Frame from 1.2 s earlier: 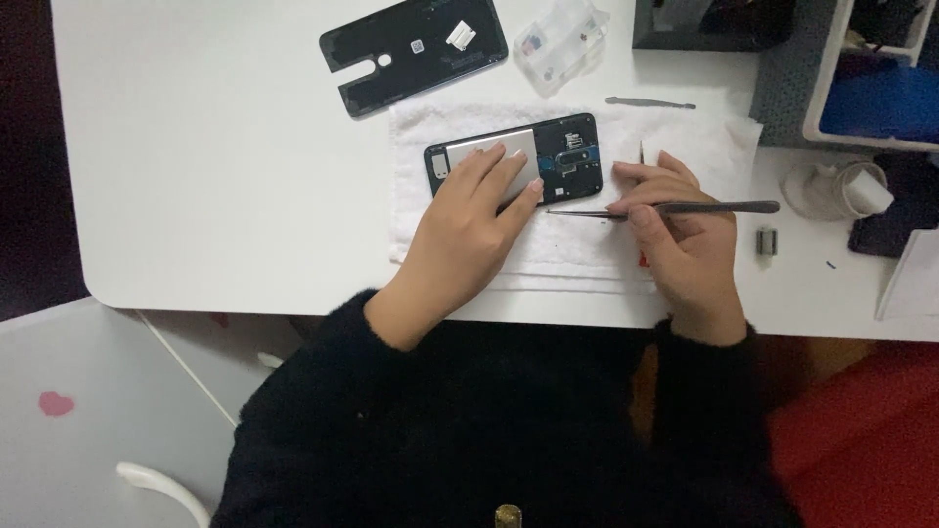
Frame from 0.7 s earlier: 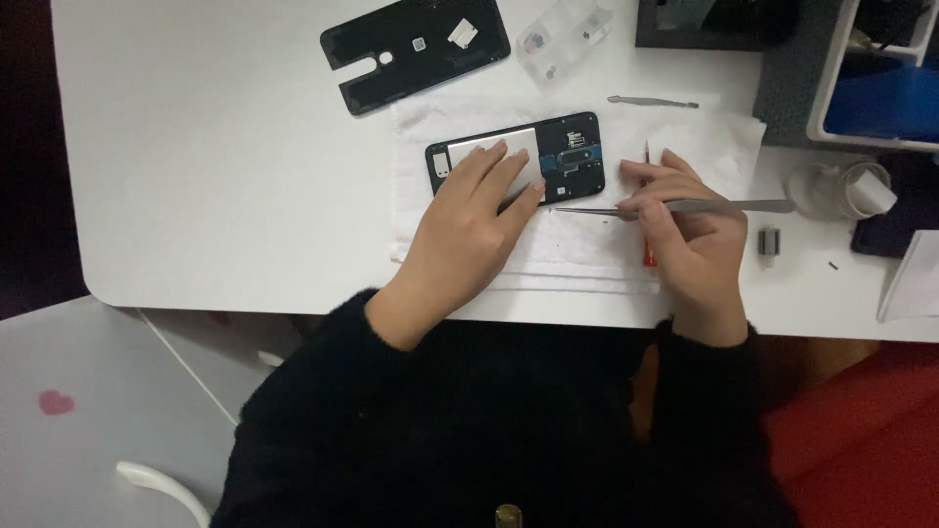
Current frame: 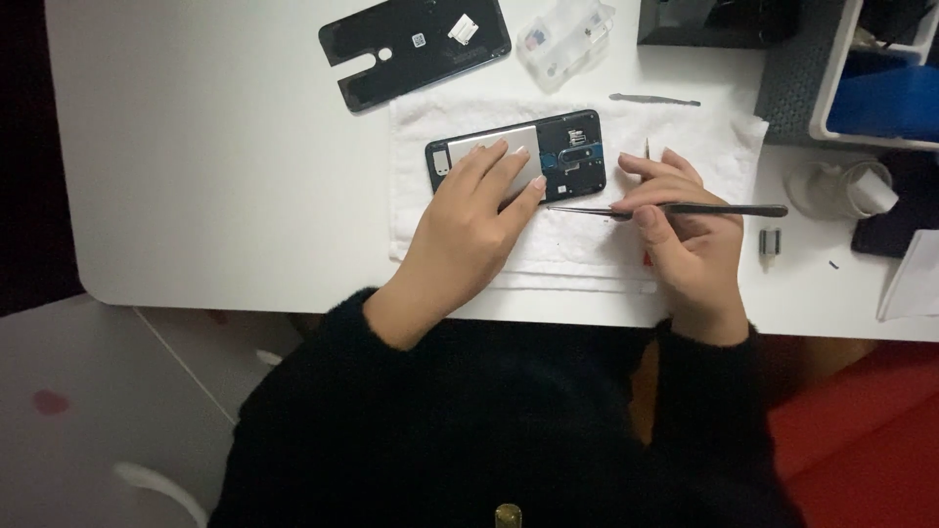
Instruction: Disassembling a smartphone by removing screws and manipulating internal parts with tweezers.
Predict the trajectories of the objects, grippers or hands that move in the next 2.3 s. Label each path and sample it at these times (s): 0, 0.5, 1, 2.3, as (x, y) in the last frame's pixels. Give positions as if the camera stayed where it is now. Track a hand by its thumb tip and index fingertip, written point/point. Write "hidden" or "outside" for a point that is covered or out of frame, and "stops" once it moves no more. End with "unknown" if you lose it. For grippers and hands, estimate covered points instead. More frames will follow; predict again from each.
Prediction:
long metal tweezers: (668, 210) (666, 207) (668, 208) (740, 193)
right hand: (634, 199)/(619, 211) (630, 199)/(617, 203) (632, 200)/(619, 202) (733, 183)/(703, 173)

